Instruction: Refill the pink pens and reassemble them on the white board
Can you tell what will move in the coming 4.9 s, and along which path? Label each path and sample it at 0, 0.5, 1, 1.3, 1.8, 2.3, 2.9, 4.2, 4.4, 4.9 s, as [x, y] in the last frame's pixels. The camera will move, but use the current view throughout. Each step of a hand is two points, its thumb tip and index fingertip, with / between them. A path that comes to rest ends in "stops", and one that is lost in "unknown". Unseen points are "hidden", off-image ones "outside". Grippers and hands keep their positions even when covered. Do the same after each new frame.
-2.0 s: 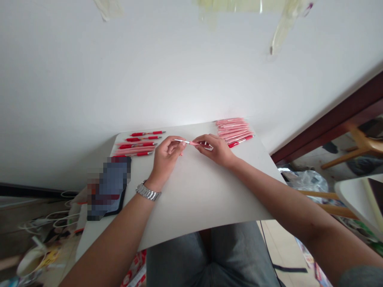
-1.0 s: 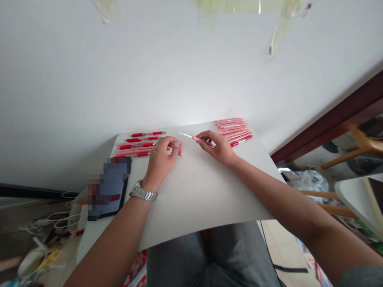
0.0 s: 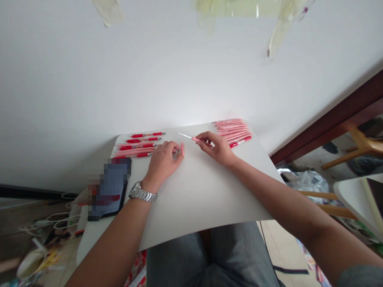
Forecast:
tiny metal spring: hidden hidden hidden hidden [177, 143] [170, 138] [173, 139] [177, 142] stops
left hand: [182, 151]/[179, 152] [181, 151]/[179, 150] [178, 153]/[179, 149] [177, 153]/[179, 149] [176, 147]/[177, 143] [172, 138]/[168, 137] [175, 140]/[170, 138] [181, 144]/[176, 139] stops

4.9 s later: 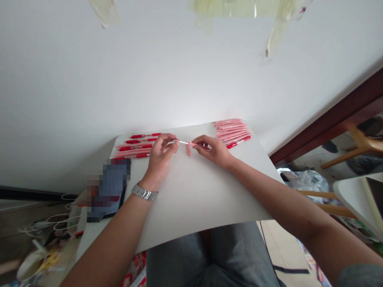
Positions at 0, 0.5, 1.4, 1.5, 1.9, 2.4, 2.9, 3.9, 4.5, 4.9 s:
pink pen grip tip: [188, 150] [188, 150] [187, 148] [187, 147] [184, 149] [180, 144] [169, 139] [164, 137] stops
white pen refill: [183, 143] [185, 137] [186, 135] [186, 135] [185, 135] [186, 136] [185, 137] [184, 141] stops
left hand: [180, 144]/[175, 138] [176, 141]/[174, 139] [189, 153]/[192, 148] [189, 152]/[191, 149] [187, 152]/[185, 151] [179, 148]/[181, 143] [174, 140]/[172, 141] [170, 136]/[167, 136] stops

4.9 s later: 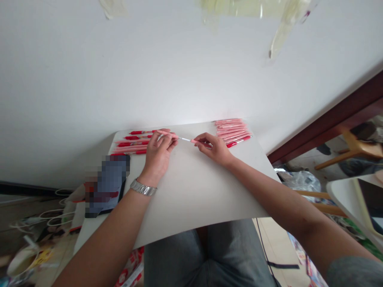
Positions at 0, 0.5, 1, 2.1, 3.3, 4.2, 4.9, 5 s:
pink pen grip tip: [168, 134] [173, 137] [177, 137] [181, 140] [181, 139] [175, 137] [181, 140] [181, 140]
left hand: [173, 135]/[168, 134] [177, 139]/[175, 136] [181, 141]/[178, 139] [186, 143]/[185, 142] [186, 143]/[187, 142] [177, 138]/[178, 139] [185, 142]/[187, 141] [186, 142]/[187, 142]

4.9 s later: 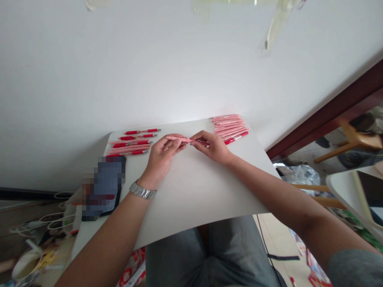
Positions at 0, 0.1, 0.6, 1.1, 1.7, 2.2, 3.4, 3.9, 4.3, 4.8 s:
pink pen barrel: [199, 143] [199, 143] [196, 140] [195, 138] [195, 138] [194, 138] stops
left hand: [181, 140]/[183, 140] [182, 140]/[183, 140] [178, 138]/[178, 140] [176, 137]/[176, 139] [175, 137]/[176, 139] [173, 136]/[174, 136] [176, 137]/[176, 138] [167, 133]/[174, 133] stops
right hand: [192, 144]/[191, 141] [192, 143]/[190, 141] [194, 143]/[195, 140] [193, 142]/[195, 139] [193, 140]/[196, 141] [194, 141]/[196, 140] [196, 137]/[198, 143] [194, 140]/[196, 144] [194, 140]/[197, 142] [193, 143]/[196, 136]

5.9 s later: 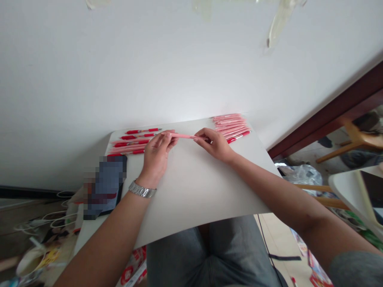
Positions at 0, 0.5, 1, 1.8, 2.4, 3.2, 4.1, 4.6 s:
pink pen barrel: [191, 137] [191, 134] [197, 130] [199, 141] [196, 140] stops
pink pen grip tip: [169, 135] [169, 135] [180, 139] [199, 161] [196, 161] [196, 161] [194, 159] [193, 159]
left hand: [171, 134]/[173, 134] [174, 136]/[173, 133] [181, 141]/[176, 141] [196, 151]/[194, 147] [198, 154]/[192, 151] [197, 154]/[189, 151] [200, 154]/[198, 156] [199, 153]/[198, 155]
right hand: [194, 139]/[196, 141] [195, 137]/[197, 134] [204, 126]/[203, 126] [197, 133]/[202, 128] [194, 137]/[198, 128] [193, 139]/[197, 129] [195, 136]/[199, 128] [194, 135]/[196, 127]

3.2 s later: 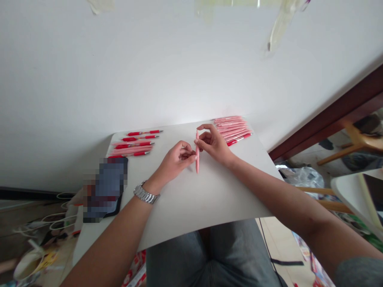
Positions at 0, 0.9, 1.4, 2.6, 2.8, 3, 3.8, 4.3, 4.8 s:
pink pen barrel: [197, 143] [198, 142] [197, 141] [209, 140] [208, 138] [207, 137] [196, 146] stops
pink pen grip tip: [197, 163] [196, 161] [195, 162] [197, 152] [196, 149] [193, 147] [181, 144] [183, 142] [185, 141]
left hand: [198, 156]/[190, 153] [201, 156]/[199, 158] [201, 155]/[199, 157] [200, 155]/[198, 152] [199, 154]/[197, 149] [196, 151]/[194, 147] [180, 143]/[181, 142] [179, 140]/[187, 139] [179, 138]/[187, 142]
right hand: [195, 141]/[198, 131] [196, 138]/[200, 130] [195, 137]/[198, 129] [218, 114]/[221, 131] [217, 114]/[219, 130] [216, 117]/[215, 131] [194, 144]/[194, 154] [195, 141]/[196, 158] [194, 142]/[192, 151]

